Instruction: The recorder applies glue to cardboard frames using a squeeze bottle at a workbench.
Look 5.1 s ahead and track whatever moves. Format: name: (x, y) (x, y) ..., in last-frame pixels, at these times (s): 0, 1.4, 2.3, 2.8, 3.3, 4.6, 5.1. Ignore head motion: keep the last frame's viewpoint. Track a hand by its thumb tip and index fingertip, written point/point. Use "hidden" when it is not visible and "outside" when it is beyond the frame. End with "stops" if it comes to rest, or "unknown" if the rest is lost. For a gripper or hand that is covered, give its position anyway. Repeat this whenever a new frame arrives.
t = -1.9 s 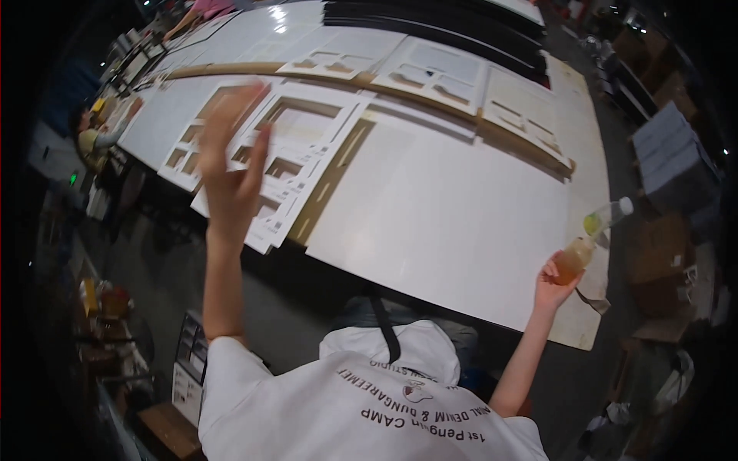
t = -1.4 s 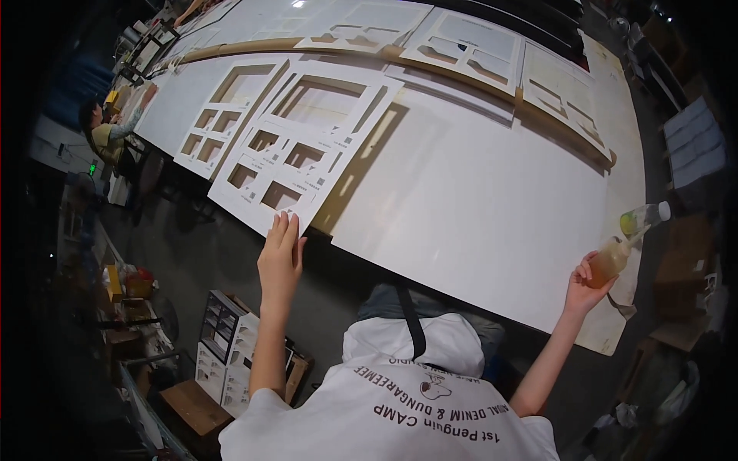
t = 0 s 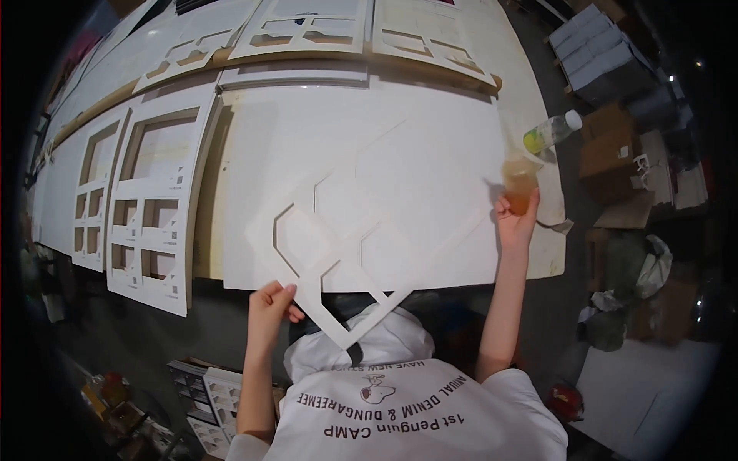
squeeze bottle of amber glue: (519, 184) (484, 141) (476, 140) (453, 169) (408, 215) (485, 237) (461, 238)
white die-cut cardboard frame: (369, 219) (403, 227) (399, 229) (397, 232) (396, 224) (387, 230) (374, 219)
left hand: (290, 285)/(296, 297) (352, 317)/(357, 329) (352, 312)/(357, 325) (353, 313)/(358, 326) (354, 314)/(359, 326) (346, 312)/(350, 325) (337, 314)/(345, 325)
right hand: (537, 188)/(519, 181) (488, 139)/(505, 130) (483, 136)/(499, 130) (460, 167)/(477, 154) (413, 217)/(433, 194) (498, 238)/(513, 222) (471, 240)/(489, 223)

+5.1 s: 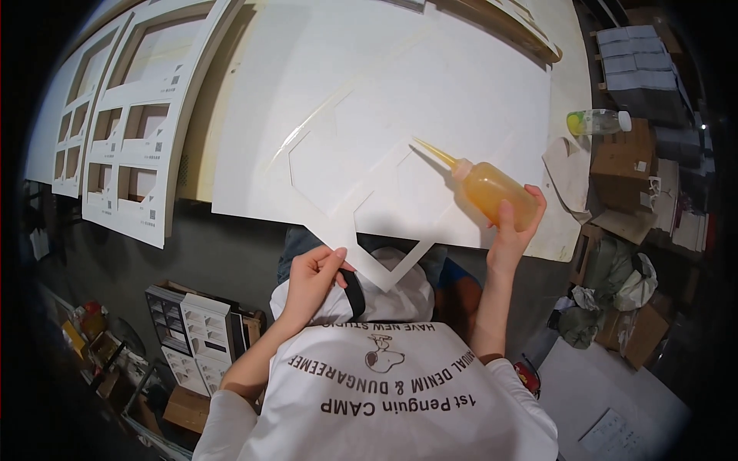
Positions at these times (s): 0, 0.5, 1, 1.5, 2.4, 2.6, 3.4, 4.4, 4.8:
squeeze bottle of amber glue: (497, 195) (491, 193) (447, 229) (425, 249) (560, 176) (560, 174) (489, 243) (449, 284) (488, 221)
white die-cut cardboard frame: (401, 150) (398, 150) (398, 151) (398, 153) (392, 116) (391, 119) (385, 125) (385, 125) (424, 157)
left hand: (342, 252)/(348, 265) (356, 267)/(361, 274) unknown
right hand: (508, 200)/(529, 188) (498, 196)/(523, 186) (448, 236)/(478, 213) (427, 260)/(460, 228) (572, 180)/(585, 177) (568, 176)/(582, 174) (492, 247)/(517, 228) (453, 297)/(480, 262) (505, 232)/(524, 195)

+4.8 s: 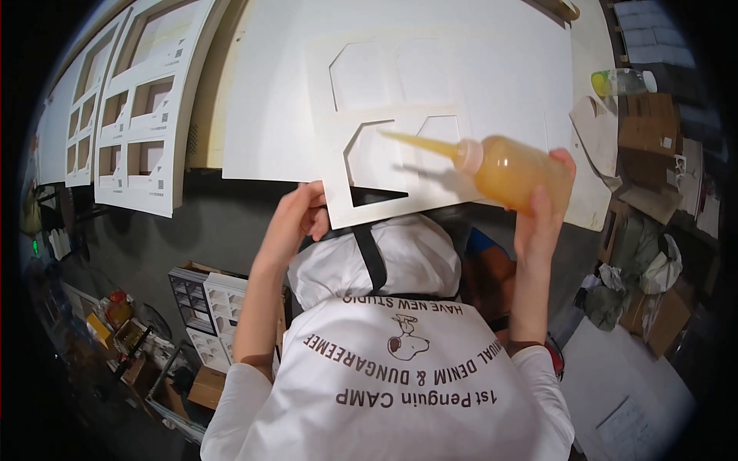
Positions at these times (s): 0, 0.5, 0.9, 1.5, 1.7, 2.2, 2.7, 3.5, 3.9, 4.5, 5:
squeeze bottle of amber glue: (517, 174) (486, 66) (475, 45) (447, 22) (445, 22) (427, 69) (398, 149) (525, 65) (519, 60) (494, 114) (533, 138)
white die-cut cardboard frame: (444, 109) (453, 107) (438, 118) (425, 122) (423, 121) (424, 125) (425, 122) (427, 108) (427, 105) (424, 104) (413, 99)
left hand: (309, 185)/(345, 189) (390, 234)/(390, 195) (330, 199)/(354, 187) (316, 202)/(339, 189) (315, 202)/(339, 188) (297, 200)/(339, 183) (300, 200)/(340, 183) (294, 180)/(294, 154) (291, 166)/(286, 142) (293, 165)/(294, 146) (279, 158)/(280, 135)
right hand: (536, 184)/(554, 147) (511, 60)/(513, 43) (488, 39)/(501, 23) (454, 14)/(472, 1) (452, 15)/(471, 1) (432, 66)/(448, 38) (407, 152)/(419, 109) (543, 64)/(553, 53) (528, 56)/(544, 48) (498, 115)/(518, 90) (558, 136)/(552, 115)

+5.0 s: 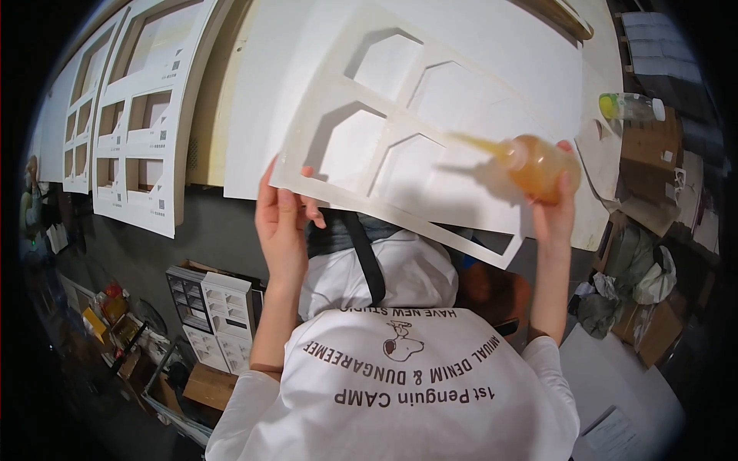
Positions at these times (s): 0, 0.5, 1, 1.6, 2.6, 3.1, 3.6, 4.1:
squeeze bottle of amber glue: (537, 168) (541, 85) (517, 98) (553, 161) (554, 162) (550, 194) (588, 126) (585, 92)
white die-cut cardboard frame: (421, 124) (390, 89) (387, 91) (380, 84) (345, 84) (347, 79) (344, 61) (498, 46)
left hand: (283, 183)/(283, 156) (228, 146)/(240, 129) (228, 145)/(244, 129) (212, 148)/(223, 129) (175, 133)/(184, 108) (140, 127)/(169, 99) (134, 82)/(192, 71) unknown
right hand: (563, 171)/(558, 145) (552, 84)/(566, 75) (526, 95)/(543, 81) (589, 169)/(571, 137) (562, 158)/(577, 143) (551, 204)/(574, 184) (606, 138)/(591, 127) (594, 104)/(579, 83)

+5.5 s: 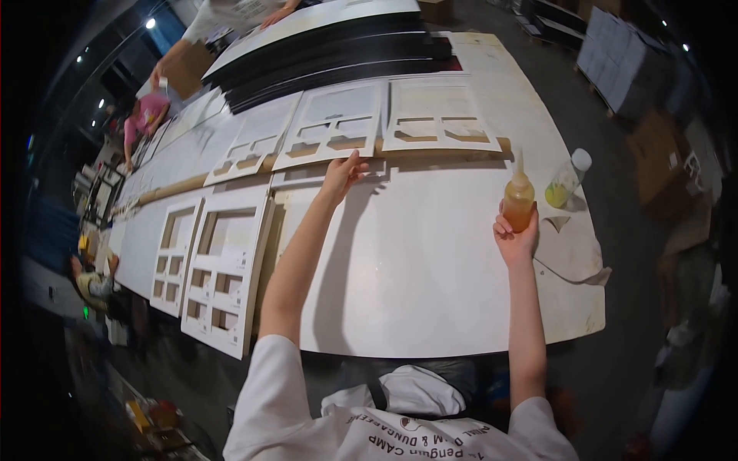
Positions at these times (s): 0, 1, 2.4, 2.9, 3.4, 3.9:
squeeze bottle of amber glue: (518, 202) (520, 202) (519, 199) (512, 200) (489, 199) (480, 196)
white die-cut cardboard frame: (224, 267) (231, 257) (403, 279) (403, 279) (421, 281) (433, 294)
left hand: (356, 153)/(360, 155) (186, 272)/(183, 271) (285, 298)/(285, 291) (326, 349)/(336, 353) (374, 356)/(375, 368) (392, 377)/(396, 384)
right hand: (534, 203)/(512, 197) (537, 203)/(516, 202) (537, 199)/(513, 198) (523, 197)/(535, 175) (491, 197)/(505, 179) (479, 194)/(494, 176)

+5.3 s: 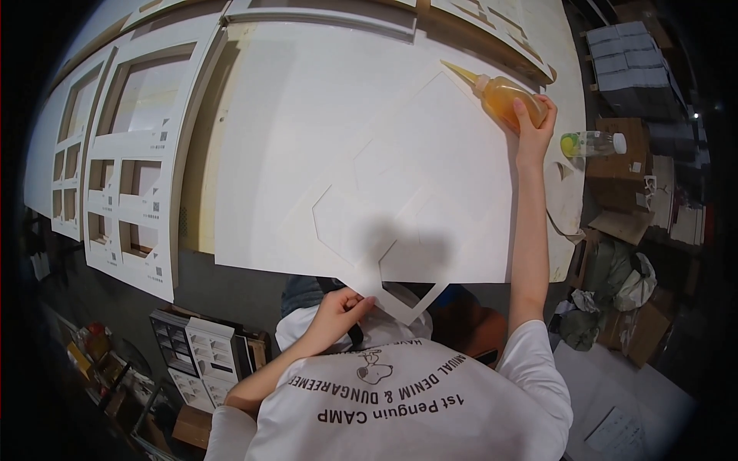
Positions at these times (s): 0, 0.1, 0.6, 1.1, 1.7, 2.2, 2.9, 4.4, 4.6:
squeeze bottle of amber glue: (510, 104) (507, 105) (474, 138) (418, 195) (399, 229) (496, 225) (492, 225) (557, 243) (555, 234)
white die-cut cardboard frame: (415, 190) (414, 192) (414, 193) (419, 195) (409, 198) (402, 185) (396, 186) (397, 165) (397, 163)
left hand: (373, 301)/(376, 304) (373, 301)/(375, 305) (373, 302)/(377, 302) (375, 302)/(379, 300) (375, 300)/(378, 304) (357, 284)/(365, 297) (370, 297)/(376, 300) (320, 278)/(330, 289) (320, 277)/(330, 287)
right hand: (518, 101)/(534, 96) (517, 102)/(533, 97) (480, 138)/(500, 125) (421, 199)/(443, 176) (399, 235)/(426, 210) (503, 230)/(520, 212) (499, 227)/(521, 218) (563, 246)/(576, 244) (561, 237)/(576, 236)

